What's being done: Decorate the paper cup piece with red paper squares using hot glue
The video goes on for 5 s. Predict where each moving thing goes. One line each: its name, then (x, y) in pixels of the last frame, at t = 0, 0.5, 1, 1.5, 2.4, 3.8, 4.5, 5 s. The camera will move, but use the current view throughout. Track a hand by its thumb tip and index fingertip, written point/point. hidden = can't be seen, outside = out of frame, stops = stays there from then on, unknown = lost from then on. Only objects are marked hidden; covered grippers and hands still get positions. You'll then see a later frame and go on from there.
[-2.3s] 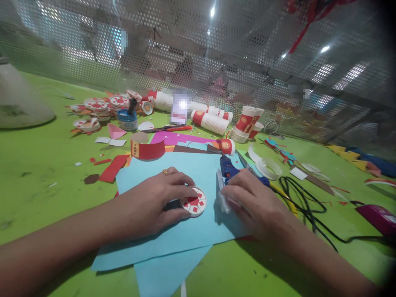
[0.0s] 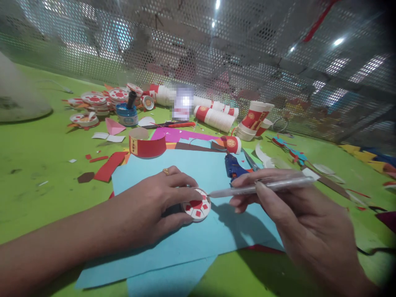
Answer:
clear gray pen: (263, 187) (278, 187) (291, 185) (293, 186) (286, 191) (291, 195) (292, 193) (233, 194)
left hand: (197, 215)/(208, 206) (198, 215)/(210, 206) (199, 215)/(209, 209) (199, 215)/(208, 210) (194, 214)/(196, 198) (199, 215)/(207, 208) (197, 216)/(198, 204) (188, 214)/(194, 189)
right hand: (258, 187)/(244, 192) (272, 186)/(259, 185) (280, 182)/(269, 177) (283, 184)/(274, 177) (281, 187)/(266, 189) (282, 190)/(267, 194) (284, 188)/(268, 186) (238, 198)/(220, 186)

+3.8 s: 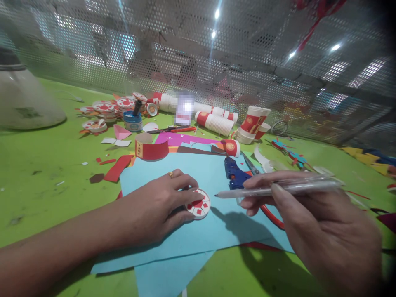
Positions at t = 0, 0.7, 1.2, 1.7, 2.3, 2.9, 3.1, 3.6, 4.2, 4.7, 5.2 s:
round paper cup piece with red squares: (197, 204) (197, 203) (192, 201) (192, 198) (194, 187) (194, 189) (196, 189) (194, 190) (180, 162) (176, 167) (162, 152)
clear gray pen: (277, 190) (278, 188) (231, 192) (208, 189) stops
blue hot glue gun: (236, 172) (236, 172) (236, 172) (236, 172) (252, 193) (259, 201) (265, 208) (334, 255) (351, 269) stops
left hand: (199, 212)/(207, 206) (198, 213)/(199, 202) (189, 212)/(195, 189) (196, 217)/(198, 178) (190, 202)/(202, 160) (194, 205)/(200, 166) (195, 205)/(199, 167) (195, 203)/(205, 167) (187, 169)/(189, 153) (174, 167)/(180, 155) (162, 143)/(173, 134)
right hand: (272, 187)/(258, 190) (274, 185)/(259, 184) (235, 197)/(219, 186) (236, 206)/(217, 205) (257, 184)/(246, 183) (250, 179)/(250, 167) (244, 184)/(244, 172) (220, 194)/(221, 178) (213, 196)/(214, 180) (219, 194)/(221, 178) (307, 157)/(321, 145)

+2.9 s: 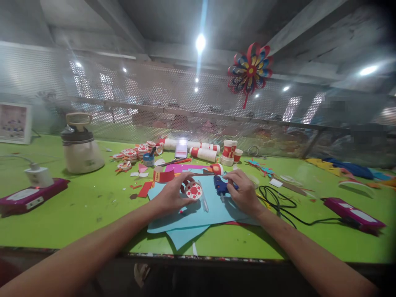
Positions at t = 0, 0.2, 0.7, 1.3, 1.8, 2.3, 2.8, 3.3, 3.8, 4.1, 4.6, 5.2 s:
round paper cup piece with red squares: (194, 191) (195, 191) (194, 189) (185, 176) (184, 177) (176, 172) (173, 169) (174, 172) (179, 176) (181, 181) (179, 177) (181, 173)
blue hot glue gun: (222, 186) (222, 186) (241, 193) (238, 191) (238, 191) (238, 191) (238, 191) (223, 182) (286, 158) (252, 175) stops
scissors with red and yellow handles: (257, 200) (257, 200) (257, 200) (257, 200) (257, 200) (257, 200) (257, 200) (257, 200) (257, 200) (257, 200) (257, 200) (242, 192)
left hand: (195, 200)/(195, 177) (196, 200)/(195, 178) (195, 197)/(198, 176) (189, 178)/(189, 172) (183, 175)/(185, 172) (176, 167)/(180, 163) (172, 165)/(176, 161) (176, 165)/(178, 164) (180, 172)/(182, 167) (182, 177)/(185, 171) (181, 172)/(184, 168) (180, 174)/(185, 165)
right hand: (222, 180)/(222, 175) (219, 184)/(219, 178) (209, 193)/(208, 183) (206, 196)/(205, 185) (208, 193)/(208, 183) (253, 166)/(258, 159) (248, 177)/(248, 171) (230, 190)/(229, 182) (291, 166)/(288, 160) (257, 182)/(256, 176) (262, 181)/(261, 175) (244, 198)/(243, 193)

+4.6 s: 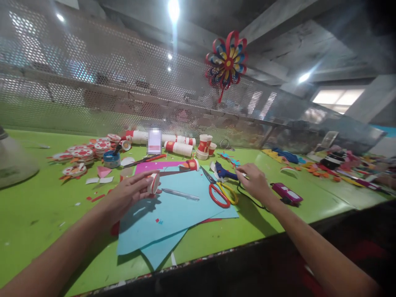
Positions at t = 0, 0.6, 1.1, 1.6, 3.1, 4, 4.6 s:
round paper cup piece with red squares: (153, 184) (155, 182) (151, 180) (147, 175) (142, 172) (146, 176) (146, 174)
scissors with red and yellow handles: (217, 188) (215, 185) (223, 188) (221, 190) (200, 187) (199, 192) (199, 193)
left hand: (155, 179)/(158, 172) (153, 185)/(159, 170) (148, 173)/(156, 173) (147, 177)/(150, 162) (144, 175)/(148, 160) (153, 182)/(148, 166) (152, 181)/(149, 161)
right hand: (232, 176)/(231, 170) (217, 191)/(216, 186) (223, 200)/(219, 187) (231, 211)/(222, 211) (205, 197)/(194, 189) (199, 204)/(197, 199) (199, 205)/(196, 197)

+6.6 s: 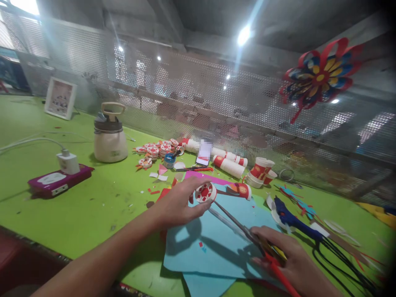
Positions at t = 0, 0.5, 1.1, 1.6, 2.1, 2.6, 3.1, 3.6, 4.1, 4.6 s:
scissors with red and yellow handles: (255, 239) (257, 241) (256, 241) (255, 241) (256, 241) (256, 240) (255, 241) (254, 240) (261, 243) (260, 249)
left hand: (209, 203)/(212, 184) (210, 205)/(213, 190) (210, 205)/(212, 189) (210, 205)/(212, 190) (213, 206)/(212, 191) (212, 205)/(212, 191) (212, 205)/(211, 192) (214, 206)/(213, 193) (210, 207)/(211, 187) (208, 209)/(215, 189)
right hand: (253, 257)/(248, 237) (256, 252)/(249, 237) (255, 255)/(247, 239) (254, 253)/(246, 242) (254, 254)/(247, 238) (255, 252)/(247, 238) (257, 252)/(248, 239) (261, 253)/(248, 237) (261, 258)/(247, 238) (258, 263)/(245, 249)

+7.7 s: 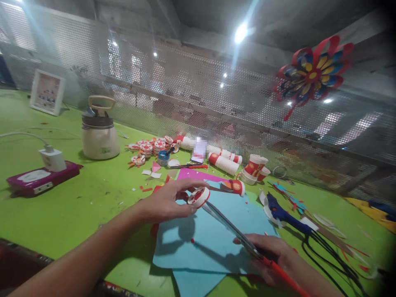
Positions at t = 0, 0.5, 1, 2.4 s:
scissors with red and yellow handles: hidden hidden (252, 244) (243, 239)
left hand: (196, 211)/(208, 188) (200, 212)/(207, 189) (202, 203)/(202, 184) (205, 205)/(206, 181)

